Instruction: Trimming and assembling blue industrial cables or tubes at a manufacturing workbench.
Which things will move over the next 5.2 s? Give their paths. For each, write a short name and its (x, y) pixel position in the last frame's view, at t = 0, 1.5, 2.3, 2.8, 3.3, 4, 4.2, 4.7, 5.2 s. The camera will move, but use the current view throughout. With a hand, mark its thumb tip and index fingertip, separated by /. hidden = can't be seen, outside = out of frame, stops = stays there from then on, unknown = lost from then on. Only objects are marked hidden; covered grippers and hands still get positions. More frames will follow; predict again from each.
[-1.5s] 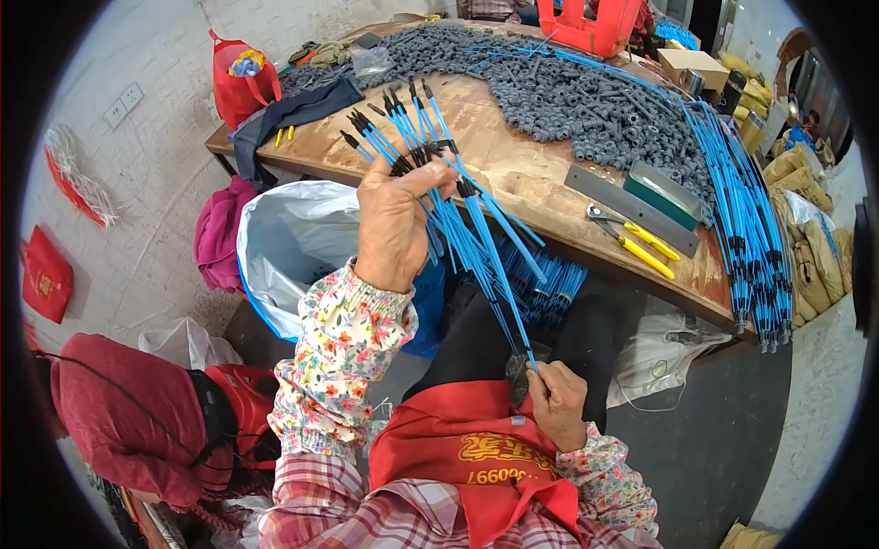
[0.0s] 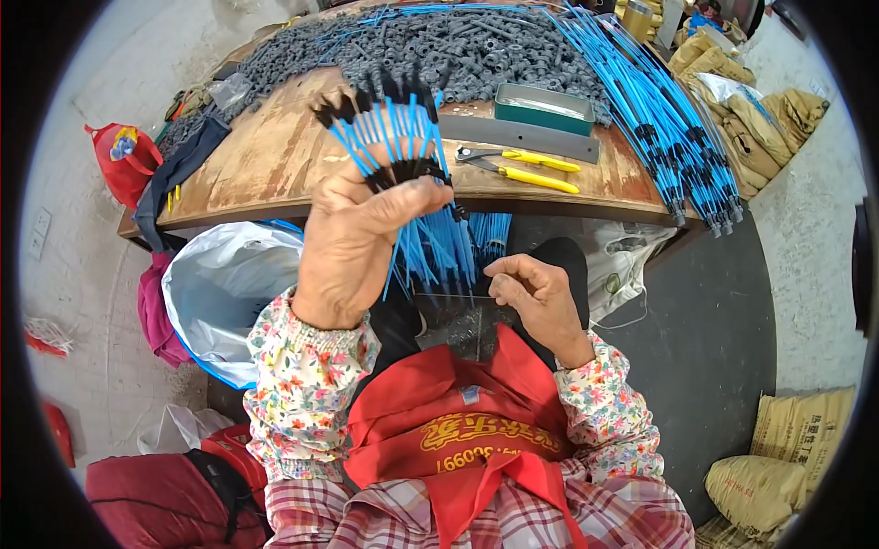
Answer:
bundle of blue rods with black tips: (408, 185) (461, 228) (464, 184) stops
left hand: (409, 170)/(418, 145) (473, 233)/(484, 226) (475, 188)/(483, 177) (475, 186)/(484, 173) (478, 184)/(483, 171) (476, 182)/(484, 170) (478, 182)/(483, 169) (476, 183)/(484, 170) (470, 175)/(479, 172)
right hand: (498, 281)/(492, 274) (554, 163)/(553, 140) (551, 111)/(553, 112) (546, 104)/(549, 103) (520, 125)/(516, 120) (521, 128)/(506, 112) (520, 128)/(505, 114) (509, 119)/(496, 106) (502, 118)/(479, 108)

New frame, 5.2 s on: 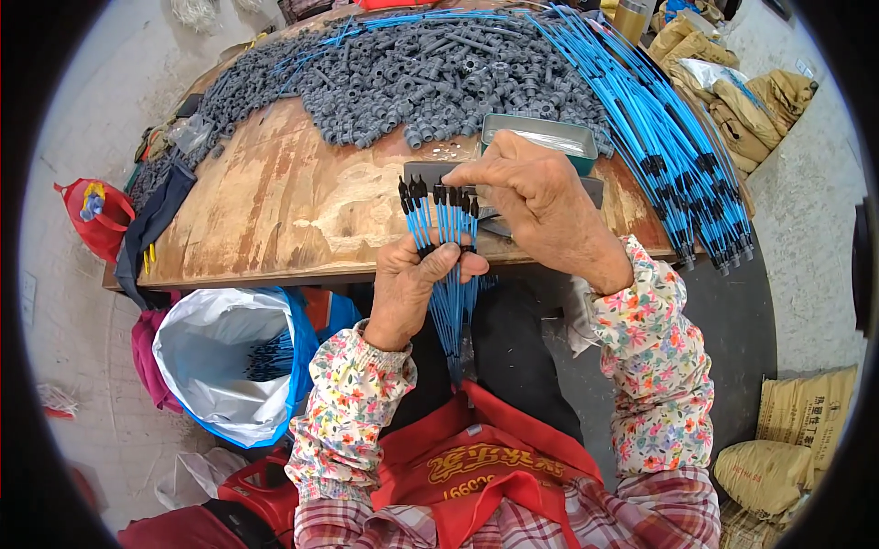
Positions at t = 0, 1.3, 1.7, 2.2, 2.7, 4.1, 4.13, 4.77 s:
left hand: (455, 246)/(465, 239) (440, 239)/(465, 243) (436, 238)/(466, 247) (424, 236)/(465, 249) (431, 239)/(464, 250) (465, 275)/(470, 254) stops
right hand: (490, 183)/(460, 173) (459, 191)/(433, 183) (461, 199)/(435, 189) (455, 192)/(423, 184) (443, 191)/(419, 181) (537, 134)/(542, 137) (536, 135)/(541, 139) (533, 125)/(530, 124)

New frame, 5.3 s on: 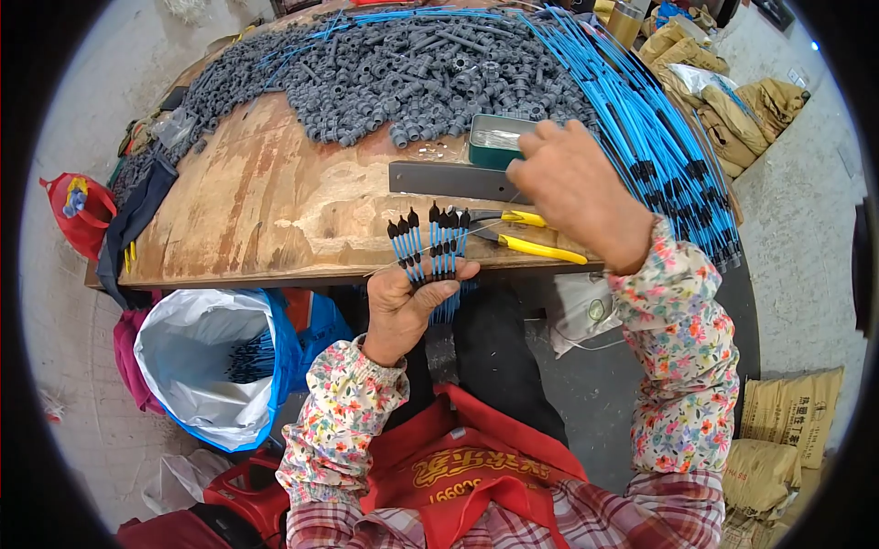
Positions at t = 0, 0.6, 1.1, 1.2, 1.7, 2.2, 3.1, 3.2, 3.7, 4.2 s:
thin metal wire: (427, 250) (424, 247) (423, 246) (422, 246) (422, 244) (427, 242) (424, 241) (423, 241) (422, 237) (418, 235)
thin metal wire: (511, 166) (500, 216) (482, 209) (481, 209) (476, 210) (477, 205) (460, 203) (459, 204) hidden hidden
right hand: (530, 188)/(533, 181) (526, 220)/(519, 208) (509, 217)/(497, 204) (509, 218)/(496, 205) (507, 216)/(493, 202) (511, 214)/(494, 205) (495, 201)/(475, 193) (493, 198)/(472, 190) (483, 205)/(464, 197) (481, 202)/(462, 191)

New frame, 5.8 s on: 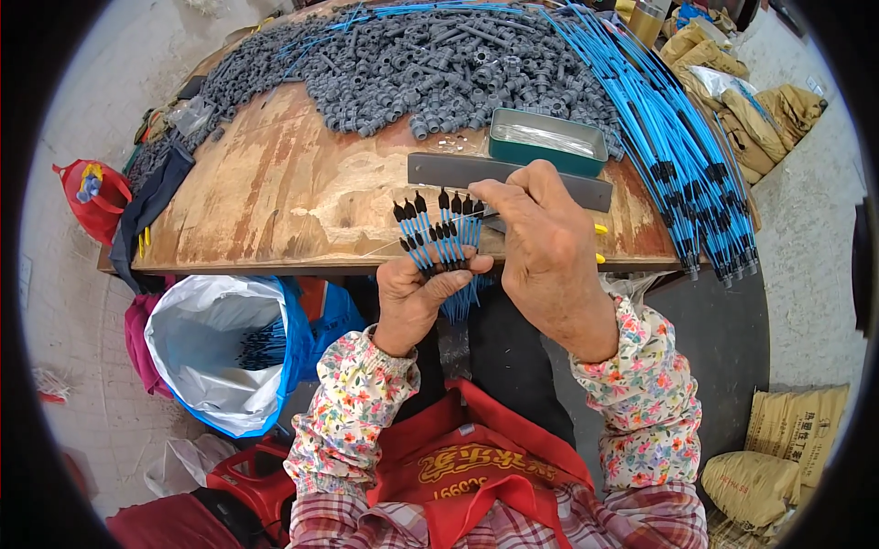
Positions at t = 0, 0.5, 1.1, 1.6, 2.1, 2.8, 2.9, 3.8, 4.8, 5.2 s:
right hand: (497, 238)/(488, 196) (497, 210)/(480, 183) (496, 202)/(477, 187) (490, 202)/(475, 186) (474, 196)/(460, 186) (455, 204)/(439, 184) (454, 204)/(438, 184) (462, 210)/(450, 193) (475, 209)/(462, 196) (470, 207)/(459, 194)

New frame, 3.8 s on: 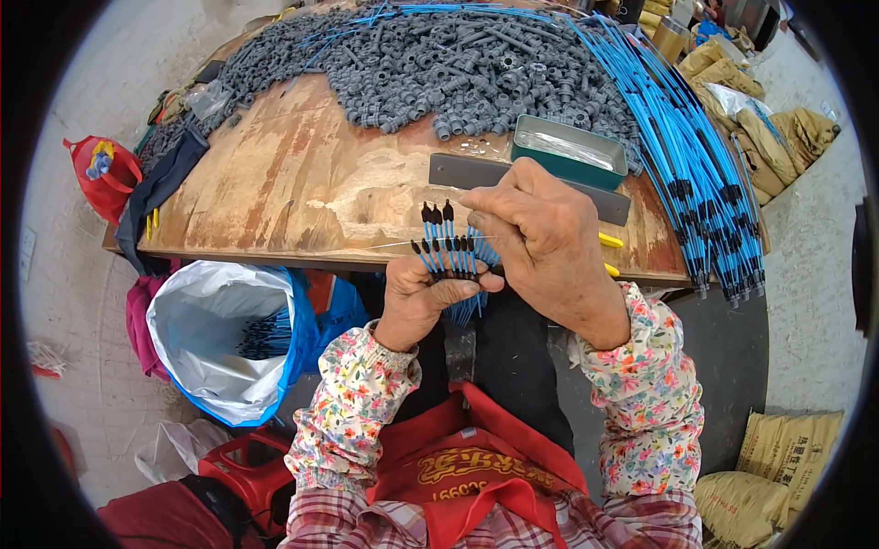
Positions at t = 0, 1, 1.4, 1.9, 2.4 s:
thin metal wire: (435, 240) (446, 225) (445, 222) (434, 222) (431, 222)
left hand: (474, 285)/(480, 268) (474, 285)/(474, 246) (474, 285)/(476, 247) (471, 282)/(475, 259) (473, 287)/(480, 258)
right hand: (487, 213)/(477, 196) (500, 214)/(488, 200) (496, 212)/(486, 198) (479, 208)/(449, 188) (473, 205)/(445, 190)

